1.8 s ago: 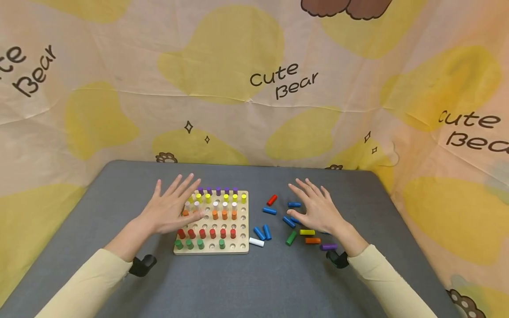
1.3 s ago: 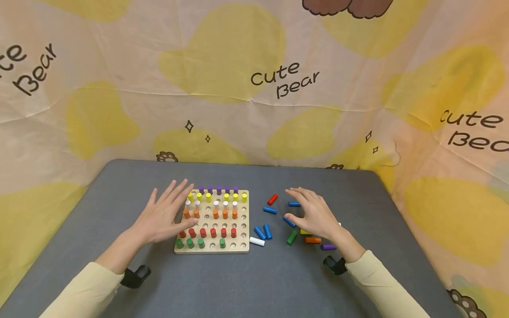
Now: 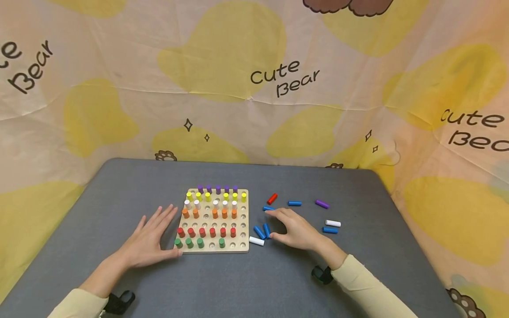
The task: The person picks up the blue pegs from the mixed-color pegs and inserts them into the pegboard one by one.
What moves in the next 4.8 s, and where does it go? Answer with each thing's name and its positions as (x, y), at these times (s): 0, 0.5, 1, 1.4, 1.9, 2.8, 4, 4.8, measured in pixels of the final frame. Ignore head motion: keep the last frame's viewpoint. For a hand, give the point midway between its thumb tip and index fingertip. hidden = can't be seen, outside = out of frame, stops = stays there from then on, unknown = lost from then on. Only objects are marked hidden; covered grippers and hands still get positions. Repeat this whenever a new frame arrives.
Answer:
blue peg: (267, 231) (267, 231) (267, 231) (267, 231) (267, 230) (267, 226) (259, 214) (241, 211)
right hand: (265, 225) (262, 230) (261, 231) (261, 231) (261, 231) (262, 227) (253, 215) (236, 213)

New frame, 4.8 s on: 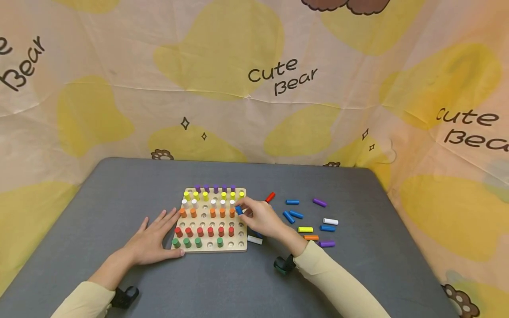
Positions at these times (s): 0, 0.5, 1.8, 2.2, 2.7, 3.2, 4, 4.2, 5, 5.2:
blue peg: (239, 210) (226, 209) (192, 213) (185, 216) (181, 218) stops
right hand: (234, 212) (219, 212) (185, 214) (179, 216) (176, 219) (175, 219) (174, 219) (177, 215) (206, 200) (214, 202)

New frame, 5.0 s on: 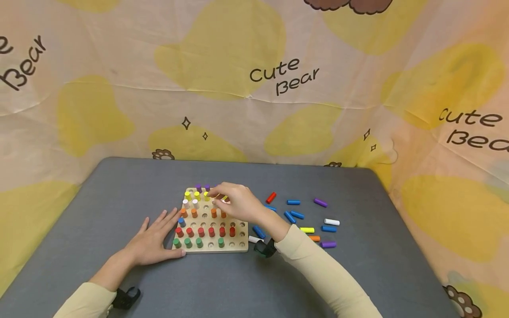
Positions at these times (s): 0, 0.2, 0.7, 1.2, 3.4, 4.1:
right hand: (207, 201) (215, 202) (236, 209) (246, 219) (253, 228) (252, 229)

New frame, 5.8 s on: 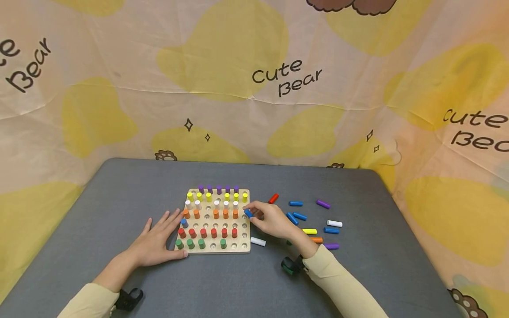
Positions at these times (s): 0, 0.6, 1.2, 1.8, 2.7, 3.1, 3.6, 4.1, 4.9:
blue peg: (249, 214) (241, 213) (231, 211) (217, 212) (205, 213) (198, 216) (195, 219) stops
right hand: (244, 215) (236, 215) (225, 214) (211, 215) (199, 215) (192, 218) (190, 222) stops

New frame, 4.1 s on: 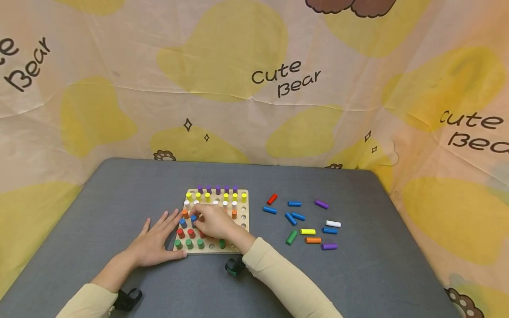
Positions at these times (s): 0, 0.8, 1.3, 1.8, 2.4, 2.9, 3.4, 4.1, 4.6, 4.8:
right hand: (189, 221) (188, 221) (192, 217) (201, 212) (226, 196) (250, 192) (259, 200) (263, 208) stops

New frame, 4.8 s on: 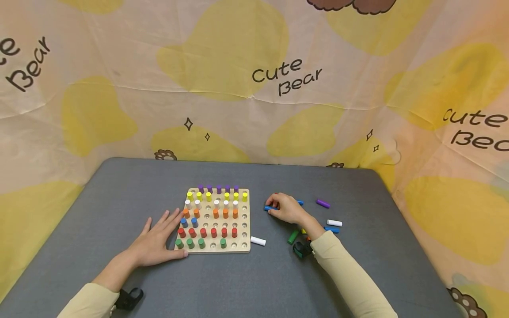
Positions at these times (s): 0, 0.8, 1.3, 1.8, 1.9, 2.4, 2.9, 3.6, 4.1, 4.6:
blue peg: (270, 208) (268, 205) (258, 202) (244, 202) (242, 202) (232, 201) (219, 206) (209, 217) (205, 219) (205, 219)
right hand: (265, 209) (262, 206) (251, 203) (239, 203) (237, 202) (226, 202) (215, 208) (203, 217) stops

